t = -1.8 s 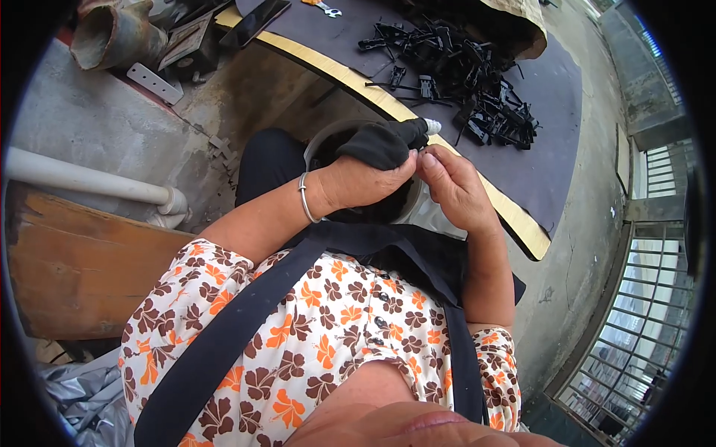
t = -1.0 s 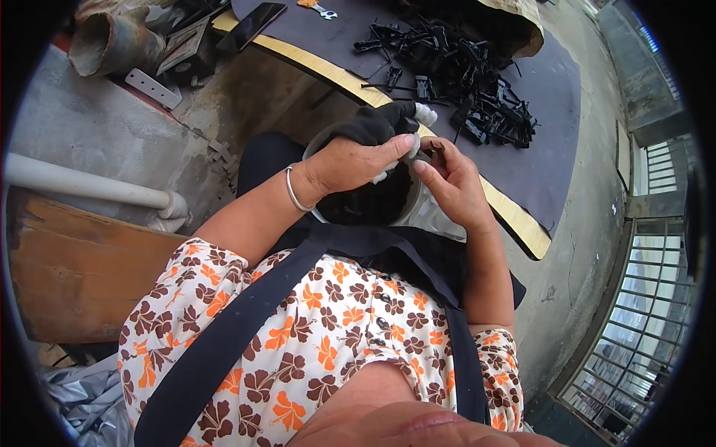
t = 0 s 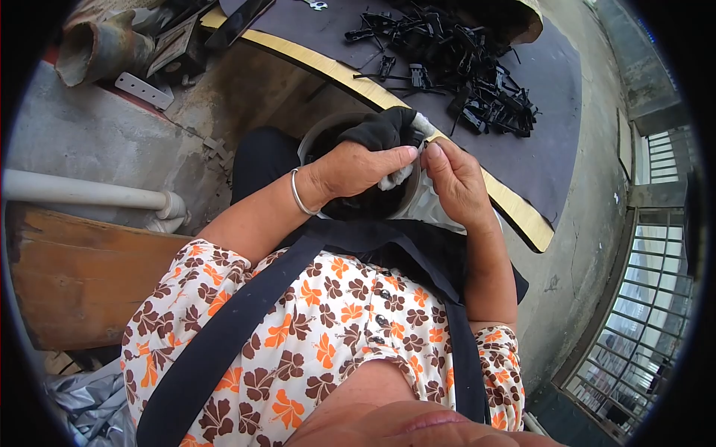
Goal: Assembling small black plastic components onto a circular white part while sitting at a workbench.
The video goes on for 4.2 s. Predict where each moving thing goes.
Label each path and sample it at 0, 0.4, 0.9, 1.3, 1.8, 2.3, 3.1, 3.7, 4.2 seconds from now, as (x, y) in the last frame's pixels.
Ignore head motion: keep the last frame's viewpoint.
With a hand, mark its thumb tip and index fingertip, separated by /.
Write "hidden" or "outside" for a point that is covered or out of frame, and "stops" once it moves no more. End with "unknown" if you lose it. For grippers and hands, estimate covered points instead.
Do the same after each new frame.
black plastic buckle with stem: (473, 118) (473, 118) (473, 118) (473, 118) (475, 122) (473, 124) (433, 144) (426, 143) (425, 131)
left hand: (415, 152)/(427, 137) (416, 152)/(426, 137) (404, 153)/(417, 138) (405, 166)/(414, 152) (395, 140)/(402, 126) (420, 138)/(431, 138) (429, 158)/(433, 142) (424, 155)/(423, 143) (420, 140)/(432, 121)
right hand: (428, 147)/(422, 164) (424, 151)/(420, 176) (422, 150)/(415, 175) (413, 152)/(409, 178) (477, 134)/(485, 120) (475, 136)/(481, 119) (442, 141)/(448, 153) (426, 145)/(423, 162) (432, 156)/(430, 152)

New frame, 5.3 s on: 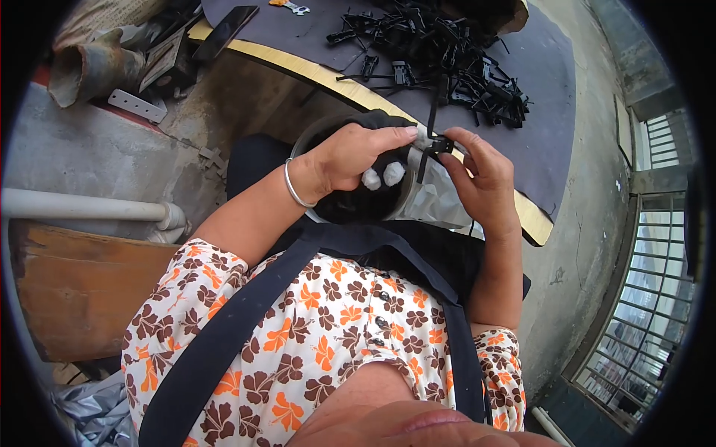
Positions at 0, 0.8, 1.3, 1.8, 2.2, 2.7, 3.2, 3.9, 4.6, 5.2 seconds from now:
black plastic buckle with stem: (439, 145) (420, 141) (403, 117) (416, 137) (397, 141) hidden hidden hidden hidden hidden
black plastic buckle with stem: (443, 89) (443, 89) (443, 89) (443, 89) (443, 89) (406, 75) (384, 103) (381, 117) (387, 124) (388, 131)
left hand: (409, 139)/(414, 149) (416, 153)/(419, 135) (408, 133)/(410, 126) (410, 150)/(418, 137) (392, 159)/(398, 139) (367, 105)/(378, 110) (396, 115)/(400, 106) (400, 133)/(403, 117) (399, 141)/(407, 127) (385, 156)/(389, 143)
right hand: (450, 156)/(449, 129) (425, 146)/(421, 161) (417, 151)/(417, 151) (425, 145)/(427, 156) (398, 147)/(406, 162) (424, 114)/(424, 109) (396, 134)/(414, 136) (405, 129)/(402, 149) (409, 136)/(414, 131) (399, 141)/(410, 153)

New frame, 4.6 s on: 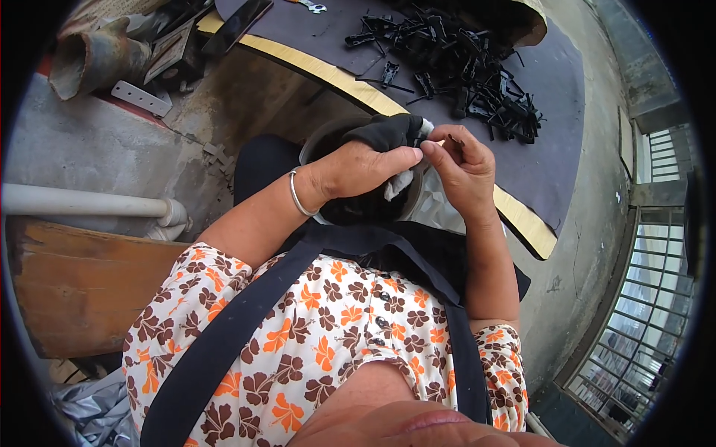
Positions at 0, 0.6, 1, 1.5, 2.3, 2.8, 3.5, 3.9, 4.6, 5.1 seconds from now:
black plastic buckle with stem: (460, 103) (460, 103) (464, 105) (439, 127) (434, 141) (427, 137) (423, 143) (405, 118) (426, 145) (415, 149)
left hand: (417, 152)/(424, 137) (399, 164)/(404, 151) (406, 136)/(411, 128) (416, 120)/(428, 126) (422, 142)/(433, 139) (419, 143)/(422, 130) (417, 154)/(420, 143) (406, 132)/(412, 123) (419, 158)/(428, 145) (410, 165)/(413, 155)
right hand: (425, 147)/(430, 142) (414, 151)/(424, 162) (461, 115)/(473, 109) (441, 141)/(446, 126) (416, 170)/(421, 162) (435, 144)/(432, 153) (424, 144)/(411, 154) (427, 160)/(432, 146) (427, 157)/(429, 163) (415, 153)/(415, 171)

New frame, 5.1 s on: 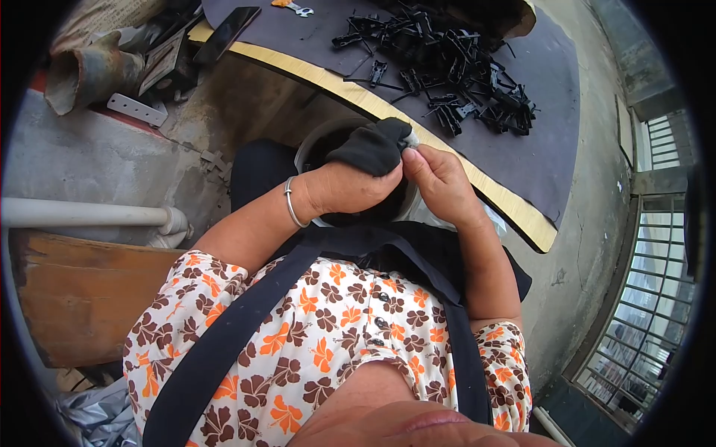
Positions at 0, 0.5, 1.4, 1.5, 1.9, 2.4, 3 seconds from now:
black plastic buckle with stem: (449, 120) (441, 137) (418, 134) (418, 133) (410, 129) (417, 140) (401, 141)
left hand: (402, 162)/(405, 151) (417, 143)/(436, 123) (414, 142)/(416, 127) (414, 147)/(416, 134) (415, 143)/(413, 125) (412, 147)/(423, 127) (399, 153)/(410, 133)
right hand: (406, 150)/(408, 168) (437, 148)/(446, 127) (430, 137)/(430, 147) (423, 143)/(423, 156) (425, 142)/(422, 151) (424, 150)/(425, 147) (408, 150)/(410, 170)

